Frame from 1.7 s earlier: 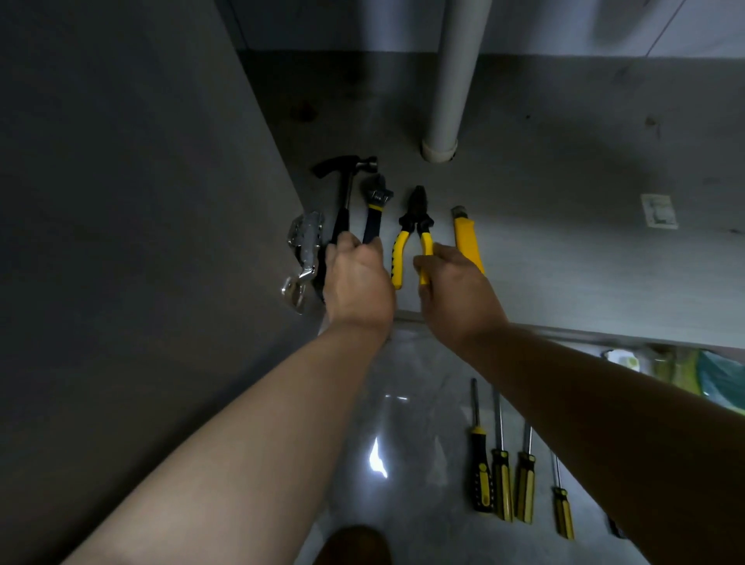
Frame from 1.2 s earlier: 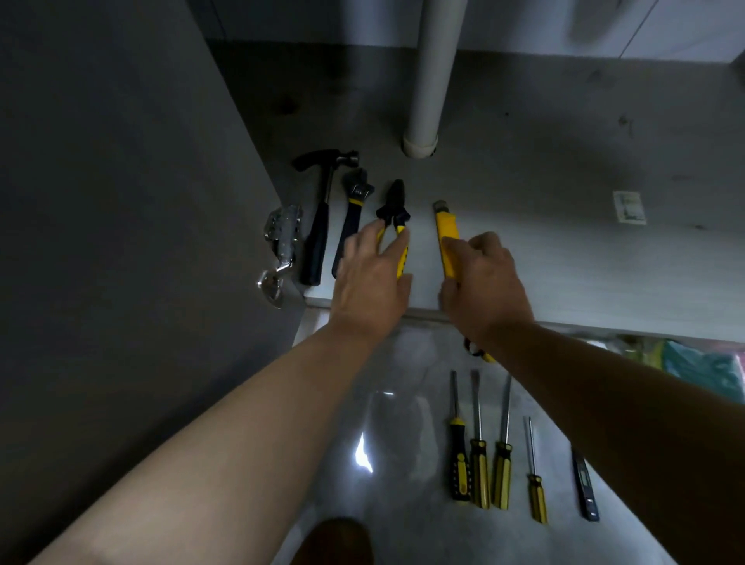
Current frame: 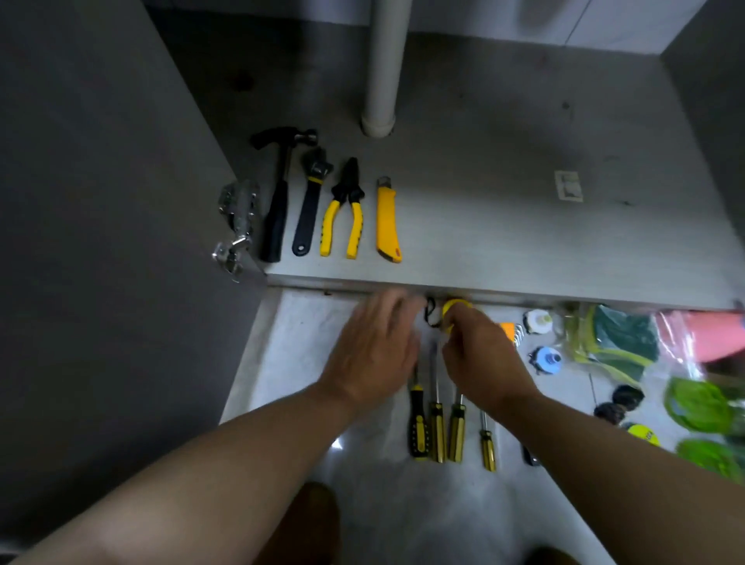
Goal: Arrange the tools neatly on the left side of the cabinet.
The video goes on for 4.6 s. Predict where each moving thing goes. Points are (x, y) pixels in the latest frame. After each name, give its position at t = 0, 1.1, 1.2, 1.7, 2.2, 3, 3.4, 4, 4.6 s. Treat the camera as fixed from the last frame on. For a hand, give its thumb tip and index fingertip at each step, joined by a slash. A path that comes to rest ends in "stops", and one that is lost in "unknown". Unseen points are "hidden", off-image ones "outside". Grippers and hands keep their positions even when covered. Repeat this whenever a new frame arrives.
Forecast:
yellow utility knife: (387, 220) (387, 220) (387, 220) (387, 220) (387, 220) (386, 199) (388, 217) stops
screwdriver with thick black-yellow grip: (418, 408) (446, 284) (440, 237) (426, 197) (422, 208) (406, 212) (430, 209) stops
medium yellow striped screwdriver: (436, 407) (473, 360) (464, 339) (472, 232) (437, 212) (432, 203) stops
long yellow striped screwdriver: (459, 408) (459, 408) (459, 408) (459, 408) (459, 408) (459, 408) (459, 408) (451, 408) (476, 231)
small yellow striped screwdriver: (485, 435) (485, 435) (485, 435) (485, 435) (485, 435) (485, 435) (485, 435) (477, 423) (528, 253)
left hand: (418, 334)/(423, 303) (461, 352)/(462, 304) (461, 295)/(453, 244) (447, 241)/(435, 197) (423, 255)/(420, 202) (416, 256)/(397, 207) (468, 367)/(480, 350) (434, 458)/(454, 429) (482, 295)/(486, 256)
right hand: (456, 342)/(445, 333) (480, 371)/(488, 379) (476, 344)/(482, 354) (471, 257)/(477, 266) (428, 248)/(445, 233) (432, 243)/(443, 217) (499, 378)/(502, 387) (484, 450)/(482, 447) (511, 281)/(517, 281)

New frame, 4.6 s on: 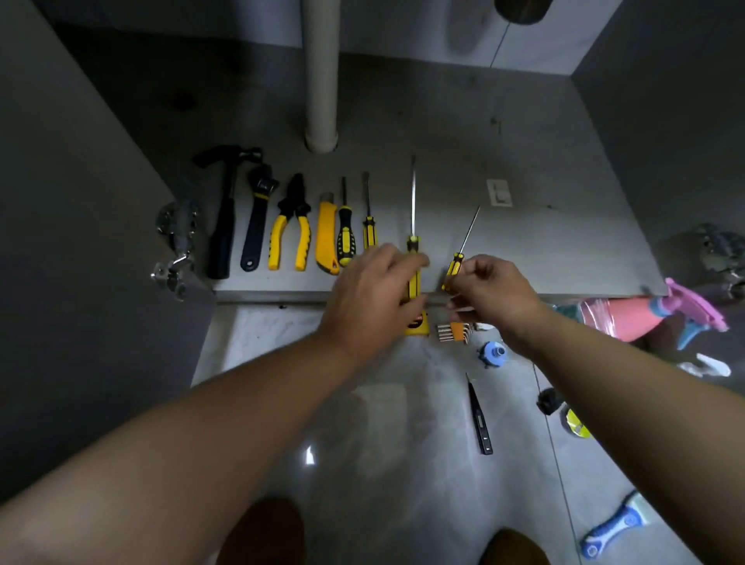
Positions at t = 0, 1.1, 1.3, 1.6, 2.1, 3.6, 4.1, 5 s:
long yellow striped screwdriver: (413, 238) (389, 222) (389, 222) (387, 224) (389, 220) (398, 218) stops
small yellow striped screwdriver: (460, 255) (410, 234) stops
black voltage tester pen: (478, 417) (478, 417) (478, 417) (478, 417) (478, 417) (447, 248) (437, 240) (435, 239)
yellow tape measure: (417, 323) (417, 323) (417, 323) (417, 323) (417, 323) (407, 302) (402, 171) (416, 177)
left hand: (421, 296)/(422, 260) (401, 267)/(398, 221) (406, 268)/(397, 223) (398, 269)/(395, 226) (402, 267)/(399, 234) (415, 323)/(427, 281) (411, 187)/(403, 153) (403, 201)/(412, 187)
right hand: (447, 282)/(452, 281) (412, 249)/(421, 247) (412, 249)/(422, 246) (412, 249)/(422, 245) (433, 260)/(437, 269) (444, 268)/(454, 264) (444, 248)/(450, 248) (464, 334)/(458, 317)

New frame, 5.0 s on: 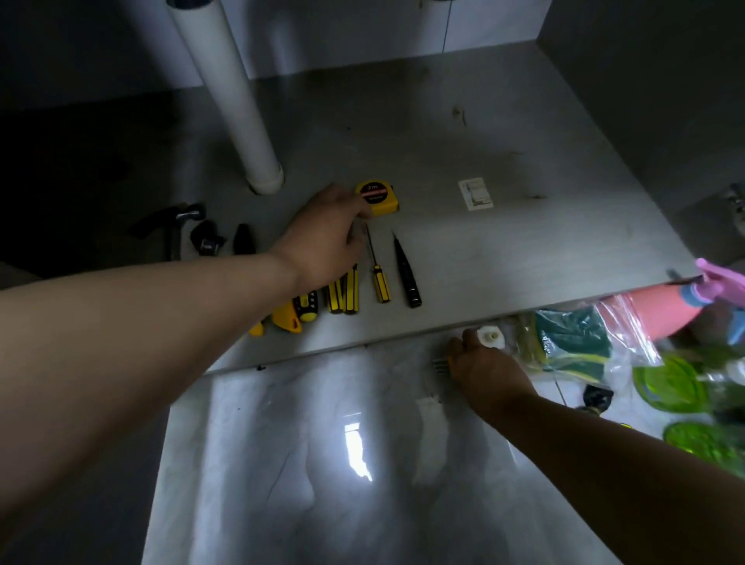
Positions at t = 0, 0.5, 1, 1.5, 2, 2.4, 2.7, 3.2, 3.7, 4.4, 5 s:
hex key set in orange holder: (445, 365) (457, 273) (419, 210) stops
blue faucet cartridge: (503, 382) (503, 382) (503, 382) (501, 383) (500, 393) (497, 421) (551, 404) (470, 241) (431, 238) stops
white faucet cartridge: (490, 338) (490, 338) (490, 338) (490, 338) (490, 338) (490, 340) (500, 342) (483, 318) (462, 288) (447, 276) (447, 276)
left hand: (359, 233)/(367, 214) (372, 286)/(386, 253) (365, 292)/(380, 254) (404, 339)/(423, 311) (453, 348)/(484, 332) (463, 394)/(503, 350) (496, 367)/(512, 341) (465, 385)/(490, 376) (441, 297)/(462, 285) (625, 408)/(620, 385) (600, 485)/(611, 446)
right hand: (466, 363)/(456, 342) (472, 271)/(473, 281) (440, 220)/(435, 218) (504, 387)/(501, 377) (528, 390)/(513, 376) (500, 424)/(506, 422) (560, 412)/(567, 407) (482, 235)/(479, 235) (466, 213)/(453, 209) outside/(734, 491) (640, 495)/(634, 441)

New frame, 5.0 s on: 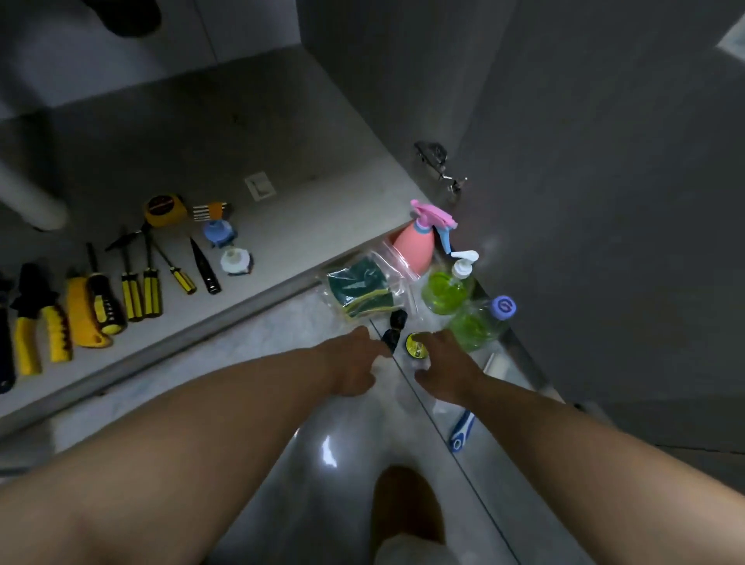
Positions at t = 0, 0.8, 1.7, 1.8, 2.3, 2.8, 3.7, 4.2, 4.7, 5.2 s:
black plastic fittings: (395, 330) hidden (258, 194) (260, 195) (250, 202) stops
yellow-labelled tape roll: (417, 346) (394, 294) (271, 245) stops
blue and white brush: (466, 424) (466, 424) (466, 424) (466, 424) (466, 424) (440, 404) (286, 203) stops
plastic bag of sponges: (362, 287) (362, 287) (362, 287) (362, 287) (362, 287) (372, 296) (364, 301) (378, 298) (366, 316) (346, 264)
left hand: (374, 377)/(388, 349) (353, 311)/(359, 310) (240, 206)/(246, 186) (244, 206)/(247, 190) (354, 293)/(369, 280) (360, 332)/(370, 298) (344, 336)/(367, 312) (364, 310)/(349, 266) (372, 343)/(352, 308) (342, 298)/(318, 240)
right hand: (417, 376)/(416, 341) (384, 313)/(386, 285) (276, 268)/(270, 225) (282, 264)/(283, 232) (421, 367)/(444, 387) (423, 428)/(433, 430) (294, 227)/(310, 215) (377, 309)/(386, 342) (376, 324)/(358, 314) (319, 266)/(309, 261)

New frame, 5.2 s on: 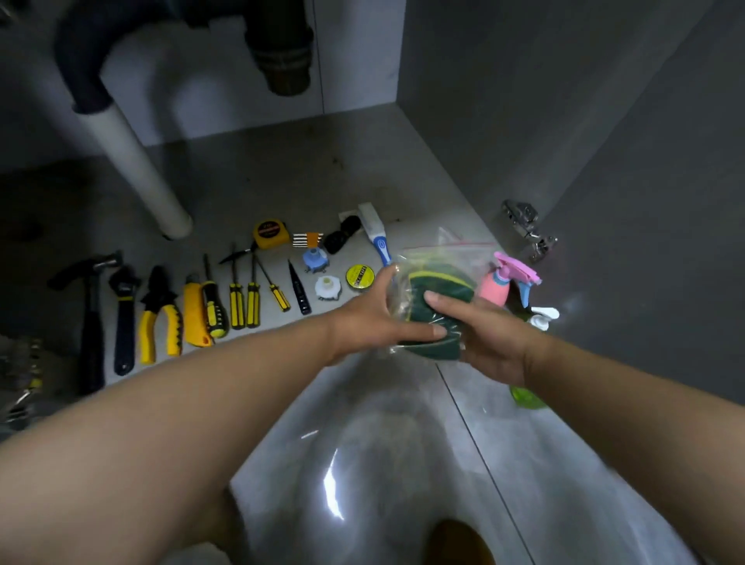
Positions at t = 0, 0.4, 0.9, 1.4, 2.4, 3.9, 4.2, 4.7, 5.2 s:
blue and white brush: (378, 239) (377, 239) (375, 239) (361, 238) (348, 221) stops
plastic bag of sponges: (436, 303) (458, 243) (437, 249) (432, 235) (395, 232) (394, 225) stops
pink spray bottle: (496, 285) (496, 285) (496, 285) (496, 285) (496, 285) (449, 175) stops
green soap pump bottle: (536, 322) (536, 322) (536, 322) (536, 322) (536, 322) (536, 322) (536, 322) (501, 299) (467, 218)
left hand: (441, 336)/(416, 277) (385, 272)/(391, 237) (382, 272)/(385, 242) (380, 281)/(370, 242) (401, 238)/(389, 199) (392, 265)/(412, 227) (397, 260)/(412, 226) (403, 276)/(422, 230) (396, 277)/(419, 235)
right hand: (423, 302)/(407, 296) (441, 227)/(433, 235) (429, 236)/(422, 237) (422, 221)/(428, 226) (439, 202)/(431, 225) (474, 133)/(486, 118) (511, 260)/(516, 256) (524, 241)/(537, 245) (498, 183)/(496, 175)

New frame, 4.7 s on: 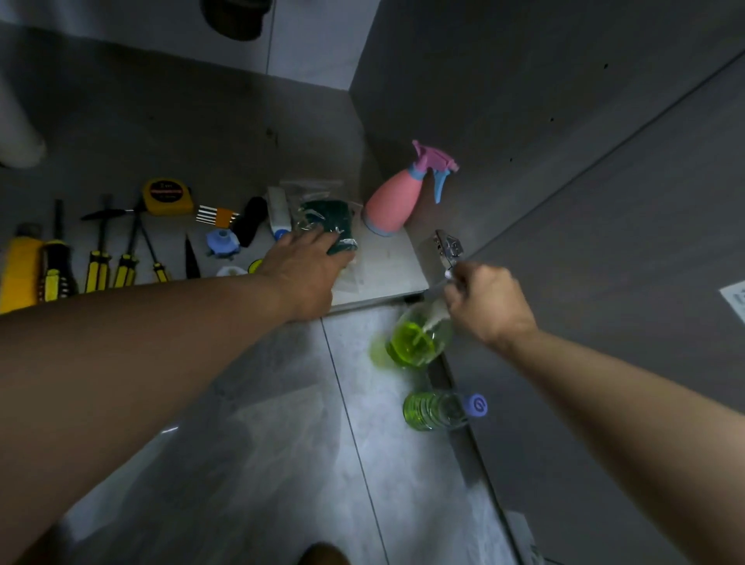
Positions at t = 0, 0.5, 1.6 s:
green soap pump bottle: (420, 333) (400, 242) (401, 240)
clear bottle with blue cap: (441, 410) (441, 410) (423, 265)
left hand: (326, 289)/(355, 244) (318, 288)/(351, 247) (369, 267)/(387, 231)
right hand: (452, 281)/(462, 287) (439, 217)/(438, 207) (450, 233)/(452, 226)

